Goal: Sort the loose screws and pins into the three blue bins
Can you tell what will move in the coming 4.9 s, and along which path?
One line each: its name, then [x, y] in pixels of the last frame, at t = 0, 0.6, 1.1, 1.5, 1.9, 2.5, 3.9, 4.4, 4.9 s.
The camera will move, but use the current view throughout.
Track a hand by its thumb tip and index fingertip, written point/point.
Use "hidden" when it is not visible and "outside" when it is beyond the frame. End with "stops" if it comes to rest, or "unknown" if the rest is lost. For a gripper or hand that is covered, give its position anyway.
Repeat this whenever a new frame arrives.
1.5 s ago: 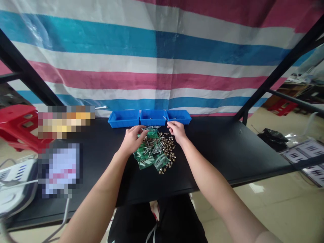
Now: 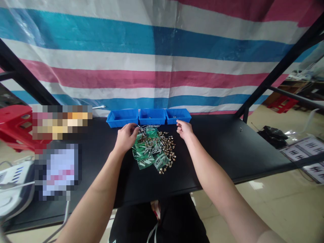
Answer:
long silver screw: hidden hidden hidden hidden hidden [152, 132] [176, 118] [176, 118] hidden
left hand: [139, 128]/[138, 126] [132, 130]/[137, 127] [136, 128]/[140, 125] [137, 130]/[138, 131] [134, 131]/[135, 132] [149, 134]/[151, 131] [139, 130]/[138, 126] [134, 129]/[134, 126] [133, 130]/[134, 127]
right hand: [177, 120]/[179, 122] [168, 126]/[167, 128] [166, 128]/[165, 130] [166, 129]/[165, 130] [166, 128]/[165, 129] [155, 135]/[153, 136] [174, 120]/[176, 123] stops

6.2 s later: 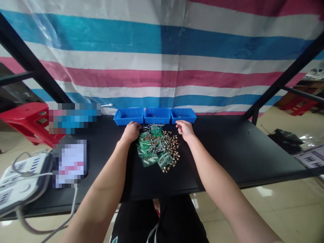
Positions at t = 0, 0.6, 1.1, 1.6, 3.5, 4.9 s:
left hand: [139, 127]/[141, 129] [157, 128]/[155, 118] [161, 135]/[162, 124] [155, 126]/[153, 128] [141, 128]/[144, 125] [133, 125]/[137, 124]
right hand: [176, 122]/[177, 123] [160, 129]/[157, 129] [160, 130]/[161, 132] [159, 131]/[159, 133] unknown

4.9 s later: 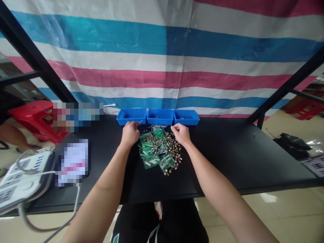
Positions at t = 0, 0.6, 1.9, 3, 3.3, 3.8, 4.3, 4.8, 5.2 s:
long silver screw: [140, 122] [136, 124] [152, 129] hidden hidden hidden hidden hidden hidden
left hand: [136, 126]/[140, 125] [139, 125]/[134, 116] [153, 126]/[154, 128] [153, 132]/[157, 132] [152, 135]/[155, 134] [152, 137]/[154, 136] [156, 132]/[159, 127] [161, 130]/[157, 126] [160, 129]/[156, 124]
right hand: [172, 127]/[173, 131] [171, 127]/[172, 132] [164, 132]/[161, 133] [167, 131]/[164, 128] [167, 131]/[164, 129] [164, 134]/[162, 134] [163, 132]/[161, 130] [162, 133]/[160, 134] [168, 129]/[166, 132]

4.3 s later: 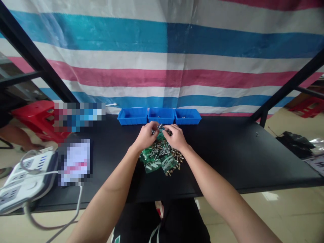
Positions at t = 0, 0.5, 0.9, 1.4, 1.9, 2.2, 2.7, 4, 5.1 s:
long silver screw: [160, 127] [160, 126] [165, 124] [185, 118] hidden hidden hidden hidden hidden
long silver screw: hidden hidden hidden hidden hidden hidden hidden [157, 127] [162, 133]
left hand: [158, 131]/[160, 126] [162, 129]/[158, 125] [161, 128]/[157, 123] [150, 124]/[146, 120] [141, 129]/[144, 126] [147, 131]/[148, 129] [148, 131]/[150, 129] [154, 124]/[153, 128] [162, 131]/[161, 134]
right hand: [164, 131]/[162, 129] [163, 132]/[161, 133] [169, 128]/[167, 131] [187, 118]/[185, 118] [184, 120]/[181, 121] [182, 121]/[180, 122] [179, 123]/[177, 124] [163, 131]/[162, 130] [162, 136]/[163, 137]

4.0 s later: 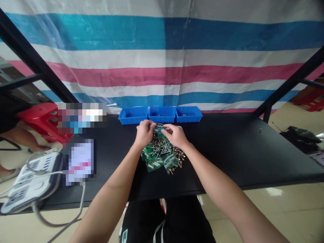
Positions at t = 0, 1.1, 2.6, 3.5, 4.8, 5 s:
long silver screw: [157, 126] [163, 132] [184, 116] hidden hidden hidden
left hand: [154, 124]/[153, 127] [163, 130]/[162, 133] [150, 126]/[150, 127] [143, 131]/[146, 129] [153, 127]/[150, 127] [155, 128]/[152, 124]
right hand: [163, 130]/[162, 129] [163, 134]/[164, 136] [182, 117]/[183, 121] [180, 121]/[180, 122] [167, 134]/[162, 124] [163, 139]/[157, 125]

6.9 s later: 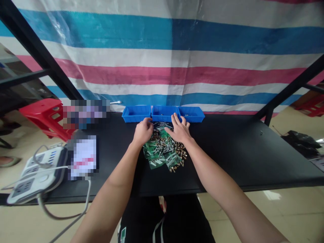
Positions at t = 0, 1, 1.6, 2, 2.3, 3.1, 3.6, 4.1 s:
small green plastic bag of pins: [165, 133] [164, 132] [164, 127] [162, 124] [140, 111] [141, 113] stops
left hand: [152, 125]/[153, 120] [165, 135]/[164, 132] [161, 125]/[161, 125] [159, 124]/[156, 117] [138, 112]/[138, 110] [141, 110]/[139, 114] [152, 124]/[151, 122] [153, 127]/[156, 126]
right hand: [166, 128]/[171, 115] [175, 121]/[175, 127] [166, 129]/[166, 123] [167, 127]/[168, 123] [174, 124]/[172, 124] [176, 122]/[175, 124] [177, 122]/[174, 124] [173, 126]/[171, 125]

